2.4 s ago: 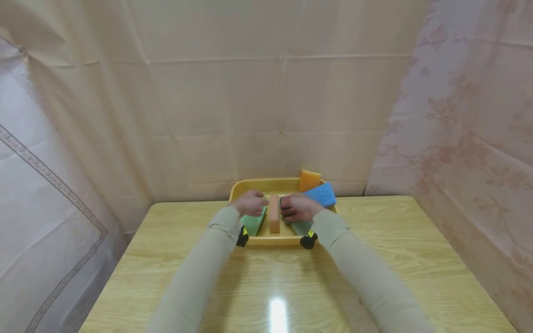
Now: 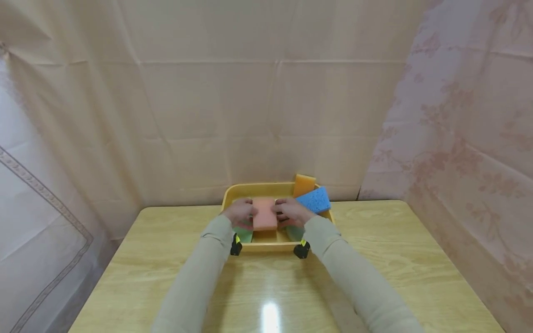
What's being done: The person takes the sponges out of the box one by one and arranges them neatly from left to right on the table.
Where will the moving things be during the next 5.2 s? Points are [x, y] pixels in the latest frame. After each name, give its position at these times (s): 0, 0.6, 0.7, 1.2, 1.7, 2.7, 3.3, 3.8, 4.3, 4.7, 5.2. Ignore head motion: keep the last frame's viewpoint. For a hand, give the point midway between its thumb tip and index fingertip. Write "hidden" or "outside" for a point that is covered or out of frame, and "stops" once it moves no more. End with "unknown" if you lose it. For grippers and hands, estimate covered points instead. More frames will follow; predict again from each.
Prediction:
pink sponge: [264, 214] [264, 211] [264, 210] [265, 210] [263, 211] [259, 226] [244, 240] [221, 247] [199, 258] [192, 263] [188, 264]
left hand: [258, 207] [258, 204] [259, 203] [260, 204] [260, 211] [256, 223] [240, 233] [218, 242] [195, 248] [187, 253] [182, 256]
right hand: [274, 205] [272, 203] [272, 203] [271, 204] [270, 204] [265, 219] [250, 232] [229, 241] [210, 253] [207, 260] [203, 261]

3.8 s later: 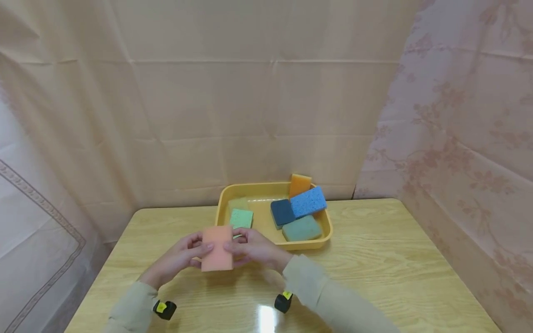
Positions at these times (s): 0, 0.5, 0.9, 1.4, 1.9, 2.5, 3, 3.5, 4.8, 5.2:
pink sponge: [217, 248] [194, 258] [188, 263] [186, 264] [179, 273] [177, 272] [176, 274] [178, 274] [184, 273] [184, 273]
left hand: [214, 243] [191, 250] [183, 255] [178, 258] [172, 264] [172, 266] [170, 268] [170, 268] [185, 259] [210, 247]
right hand: [225, 242] [206, 255] [204, 262] [199, 262] [192, 273] [184, 275] [184, 276] [184, 278] [208, 265] [229, 257]

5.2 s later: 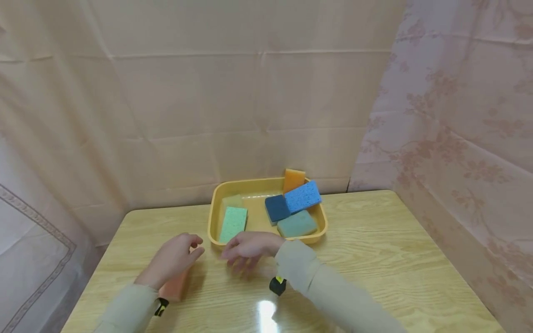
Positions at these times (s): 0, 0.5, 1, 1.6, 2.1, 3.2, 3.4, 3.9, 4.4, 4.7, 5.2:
left hand: [204, 247] [242, 234] [272, 225] [281, 218] [283, 220] [284, 218] [283, 218] [285, 219] [283, 217] [279, 214] [279, 214]
right hand: [223, 256] [270, 219] [296, 204] [299, 207] [301, 210] [301, 215] [301, 215] [301, 215] [298, 215] stops

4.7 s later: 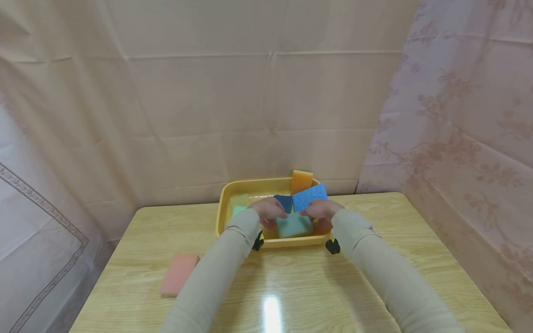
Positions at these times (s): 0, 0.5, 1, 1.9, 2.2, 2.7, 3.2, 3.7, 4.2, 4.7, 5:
gray-green sponge: [294, 225] [294, 223] [292, 219] [289, 211] [289, 209] [294, 204] [294, 202] [289, 200] [282, 198] [277, 201] [275, 202]
blue sponge with dark scouring pad: [284, 203] [284, 203] [284, 203] [273, 195] [271, 195] [277, 197] [272, 209] [268, 221] [268, 221] hidden hidden
left hand: [287, 215] [286, 215] [283, 214] [280, 210] [281, 210] [288, 207] [288, 206] [283, 200] [274, 197] [269, 198] [267, 198]
right hand: [304, 214] [304, 212] [306, 212] [301, 203] [302, 198] [305, 190] [304, 188] [298, 185] [292, 184] [288, 187] [286, 188]

